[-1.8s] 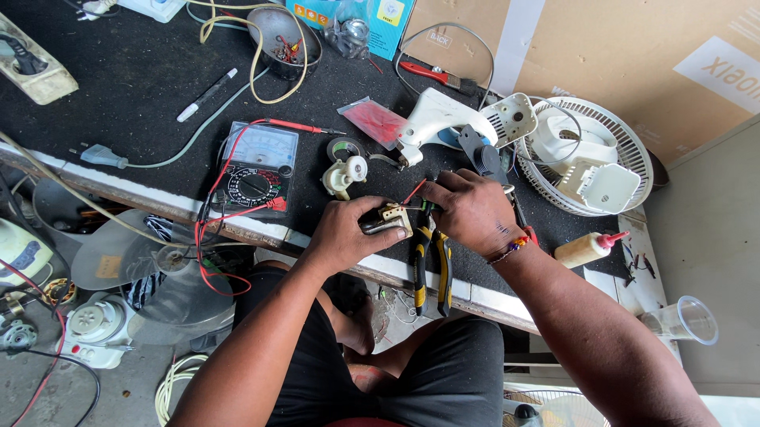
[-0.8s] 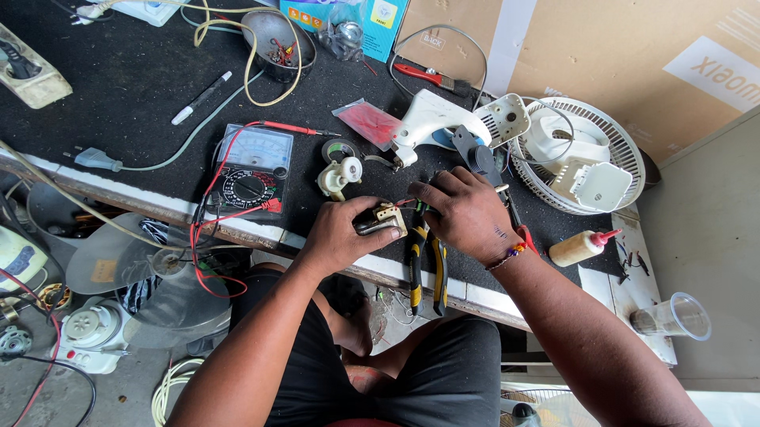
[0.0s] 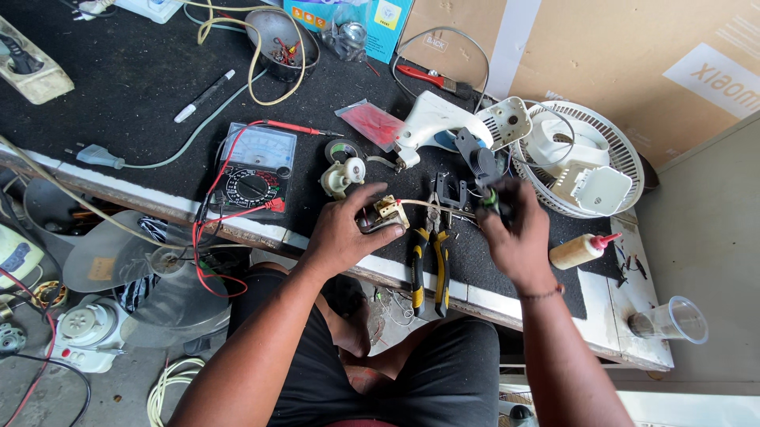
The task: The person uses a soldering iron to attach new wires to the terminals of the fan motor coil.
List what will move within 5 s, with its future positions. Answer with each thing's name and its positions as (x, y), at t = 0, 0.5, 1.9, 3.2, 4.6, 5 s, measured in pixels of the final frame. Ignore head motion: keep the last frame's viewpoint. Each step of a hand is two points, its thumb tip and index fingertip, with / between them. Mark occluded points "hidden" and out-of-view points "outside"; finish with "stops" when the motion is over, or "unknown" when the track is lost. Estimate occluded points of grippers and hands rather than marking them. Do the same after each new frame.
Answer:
fan motor stator with yellow coil and cream cord: (386, 216) (378, 203) (406, 214) (419, 230) stops
green and black wire cutters: (493, 202) (475, 249) (498, 252) stops
left hand: (400, 227)/(386, 183) (401, 217)/(377, 167) (430, 225)/(398, 180) (413, 215)/(408, 203) (350, 202)/(353, 145) (363, 187)/(349, 156)
right hand: (475, 213)/(486, 190) (464, 257)/(479, 233) (425, 239)/(433, 210) (439, 220)/(426, 198) stops

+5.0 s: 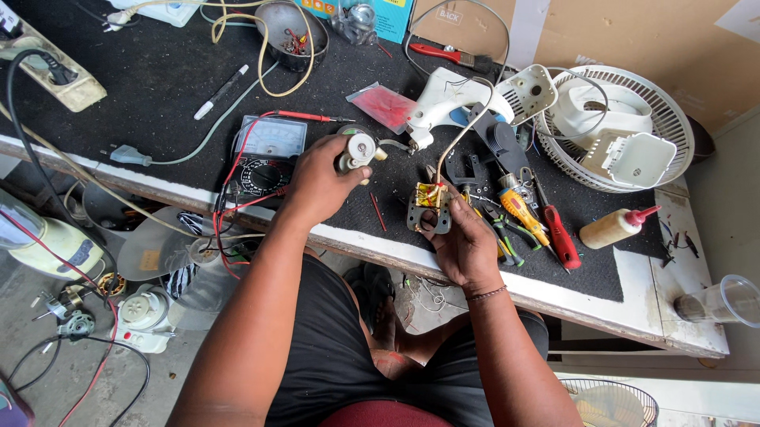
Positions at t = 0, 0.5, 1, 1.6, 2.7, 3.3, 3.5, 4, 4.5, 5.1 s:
fan motor stator with yellow coil and cream cord: (429, 209) (429, 208) (428, 207) (432, 206) (420, 194) (415, 191) (423, 196) stops
cream plastic gearbox: (360, 154) (382, 192) (366, 172) (374, 169) (365, 171) stops
small metal bearing bracket: hidden hidden hidden hidden hidden hidden (543, 193) (563, 183) (426, 201) (421, 205)
left hand: (371, 170)/(356, 140) (389, 193)/(383, 185) (383, 187)/(363, 164) (364, 189)/(374, 152) (406, 173)/(425, 172) (402, 172)/(426, 170) (411, 179)/(426, 172) (410, 178)/(429, 175) (406, 173)/(427, 174) (409, 174)/(423, 176)
right hand: (453, 203)/(438, 180) (450, 203)/(440, 179) (450, 203)/(440, 182) (455, 200)/(443, 180) (430, 180)/(431, 157) (528, 200)/(533, 189) (531, 200)/(535, 187) (567, 188)/(565, 175) (440, 204)/(438, 193) (426, 215)/(428, 206)

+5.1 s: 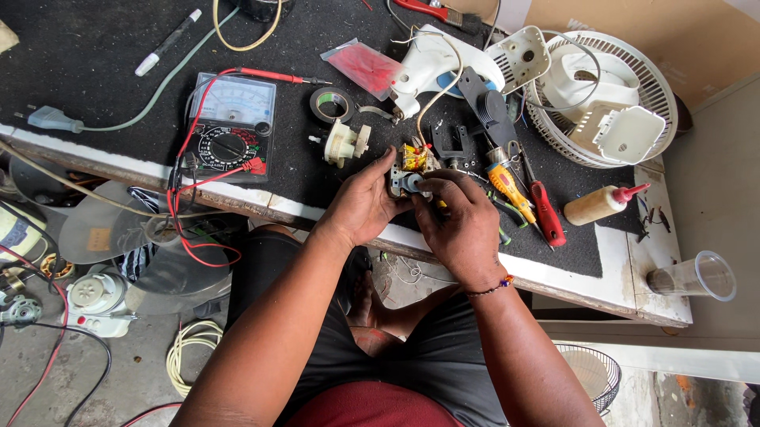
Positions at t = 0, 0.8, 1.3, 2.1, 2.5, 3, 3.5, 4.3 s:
small metal bearing bracket: (411, 183) (416, 184) (421, 185) (549, 176) (418, 182) (410, 181) (418, 187) (417, 183)
left hand: (397, 147)/(411, 149) (417, 183)/(420, 146) (422, 181)/(422, 139) (405, 162)/(415, 146) (397, 155)/(408, 147) (399, 152)/(409, 148) (419, 183)/(423, 147) (418, 182)/(422, 147)
right hand: (416, 194)/(419, 184) (413, 196)/(428, 182) (411, 197)/(420, 169) (528, 173)/(539, 159) (418, 197)/(424, 169) (409, 191)/(415, 167) (418, 196)/(418, 176) (511, 165)/(511, 149)

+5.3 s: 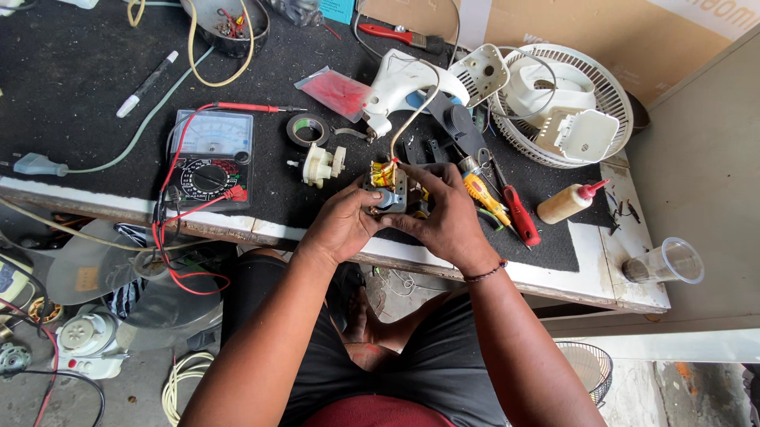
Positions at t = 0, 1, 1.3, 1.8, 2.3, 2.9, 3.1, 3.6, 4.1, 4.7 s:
fan motor stator with yellow coil and cream cord: (387, 187) (410, 184) (396, 190) (393, 185) (391, 198) (387, 204) (388, 203) (395, 191) (386, 186) (384, 186)
left hand: (383, 196)/(388, 168) (394, 202)/(391, 192) (374, 198)/(380, 192) (365, 199)/(376, 198) (359, 199)/(372, 208) (355, 200)/(381, 204) (360, 186)/(392, 201) (397, 205)/(397, 186) (384, 197)/(388, 183) (344, 165)/(388, 174)
right hand: (385, 220)/(403, 164) (402, 216)/(417, 166) (396, 226)/(396, 165) (384, 214)/(399, 154) (384, 218)/(385, 156) (378, 223)/(392, 170) (383, 223)/(392, 171) (413, 204)/(433, 148) (490, 171)/(490, 160) (460, 166)/(476, 162)

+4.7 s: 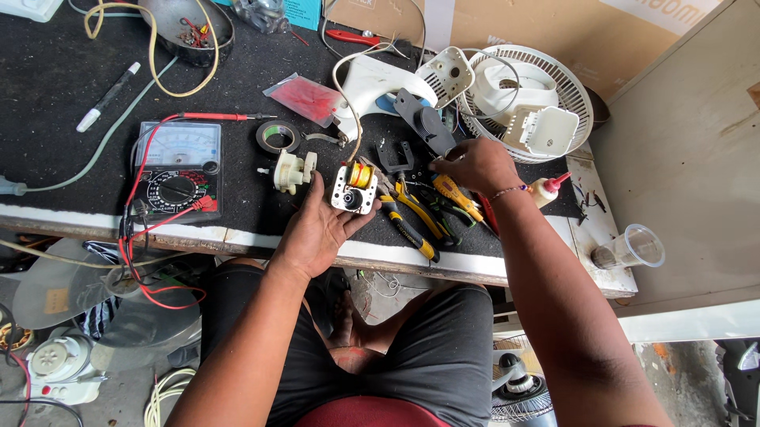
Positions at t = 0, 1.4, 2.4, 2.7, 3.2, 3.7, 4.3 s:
metal rotor with shaft: (439, 165) (454, 142) hidden hidden (325, 203) stops
left hand: (314, 169)/(359, 177) (332, 181)/(357, 178) (334, 185)/(346, 181) (335, 188)/(343, 183) (327, 182)/(336, 199) (327, 181)/(340, 191) (330, 185)/(341, 192)
right hand: (431, 165)/(447, 161) (470, 130)/(466, 124) (363, 207)/(365, 189) (357, 203)/(360, 175) (349, 210)/(347, 183) (350, 204)/(349, 188) (351, 209)/(349, 196)

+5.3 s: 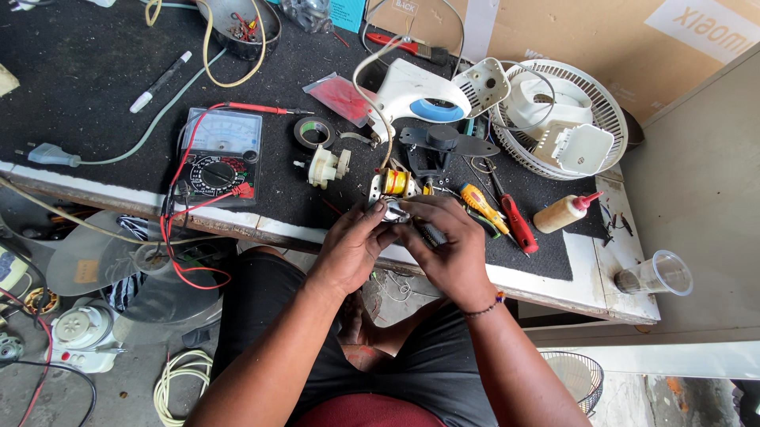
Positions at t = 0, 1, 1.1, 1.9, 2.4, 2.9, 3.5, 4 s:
metal rotor with shaft: (397, 211) (394, 217) (394, 219) hidden hidden (392, 225) stops
yellow-handled screwdriver: (483, 208) (483, 208) (483, 208) (483, 208) (483, 208) (479, 200) (509, 193) (507, 186)
left hand: (384, 202)/(388, 203) (387, 201)/(390, 189) (383, 202)/(386, 193) (388, 217)/(375, 189) stops
right hand: (397, 226)/(400, 207) (393, 239)/(416, 198) (388, 238)/(416, 207) (385, 221)/(395, 215) (385, 228)/(393, 222) (480, 196)/(491, 184) (496, 182)/(502, 163) (495, 182)/(499, 165)

